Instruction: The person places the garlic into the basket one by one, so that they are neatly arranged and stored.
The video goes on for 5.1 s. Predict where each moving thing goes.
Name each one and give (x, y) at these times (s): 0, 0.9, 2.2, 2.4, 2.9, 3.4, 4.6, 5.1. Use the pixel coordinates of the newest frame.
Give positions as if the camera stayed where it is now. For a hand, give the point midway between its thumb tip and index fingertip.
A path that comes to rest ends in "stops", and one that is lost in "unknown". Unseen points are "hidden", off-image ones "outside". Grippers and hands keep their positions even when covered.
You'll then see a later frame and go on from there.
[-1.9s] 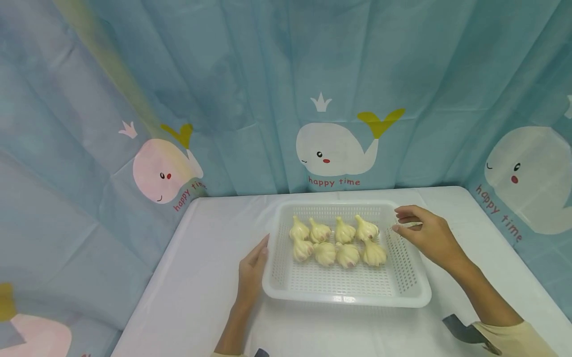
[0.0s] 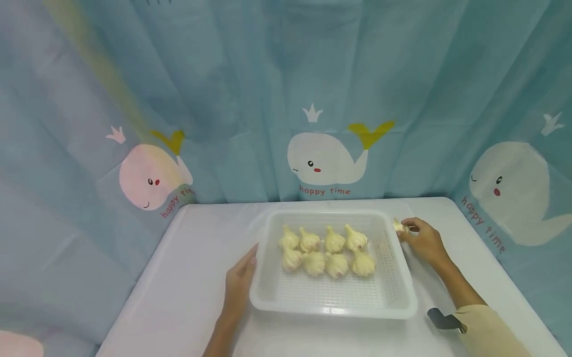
garlic bulb: (400, 228) (406, 233) (417, 238) (419, 237) (419, 227) (412, 219) (362, 213) (333, 224)
right hand: (397, 229) (408, 238) (415, 239) (415, 237) (414, 226) (409, 219) (360, 213) (327, 223)

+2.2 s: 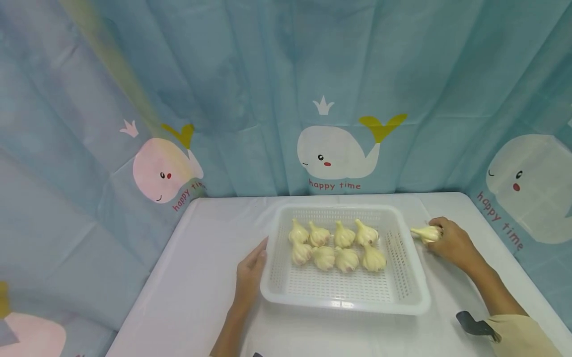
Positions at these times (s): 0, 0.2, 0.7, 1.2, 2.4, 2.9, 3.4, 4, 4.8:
garlic bulb: (430, 234) (432, 233) (433, 223) (426, 214) (375, 207) (343, 218) (324, 227) (309, 247) (300, 263)
right hand: (427, 236) (428, 233) (427, 222) (422, 214) (371, 208) (338, 217) (319, 228) (305, 249) (296, 265)

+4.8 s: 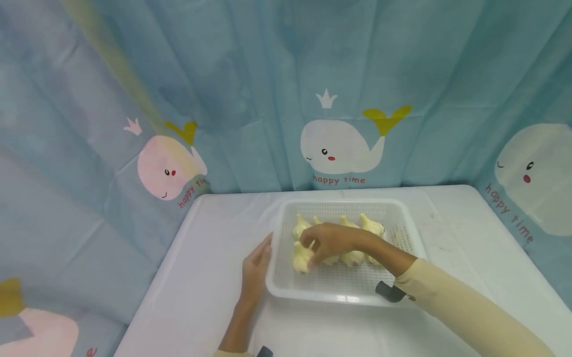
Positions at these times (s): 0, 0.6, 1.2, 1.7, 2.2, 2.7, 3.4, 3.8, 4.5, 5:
garlic bulb: (304, 259) (305, 271) (306, 277) stops
right hand: (300, 260) (307, 272) (309, 278) (301, 276) (303, 270) (316, 243) (366, 218) (395, 210) (421, 215) (410, 225)

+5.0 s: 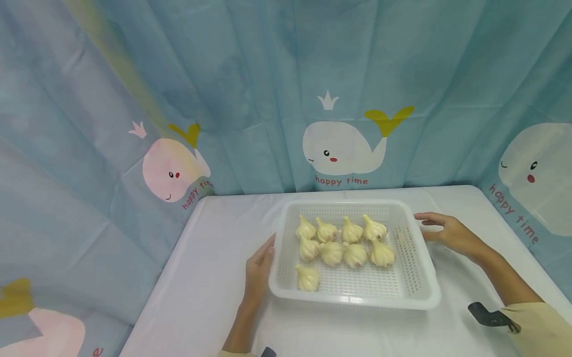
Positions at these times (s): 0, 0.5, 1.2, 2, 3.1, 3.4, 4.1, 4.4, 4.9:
garlic bulb: hidden hidden hidden (429, 242) (441, 225) (435, 219) (418, 214) (405, 215) (379, 214)
right hand: (413, 226) (411, 236) (417, 240) (420, 245) (438, 224) (433, 219) (415, 214) (401, 215) (375, 214)

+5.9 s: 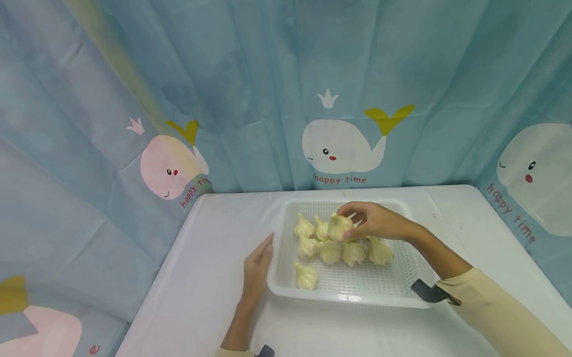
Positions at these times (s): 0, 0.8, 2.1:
garlic bulb: (341, 228) (335, 253) (336, 274)
right hand: (335, 228) (332, 255) (333, 276)

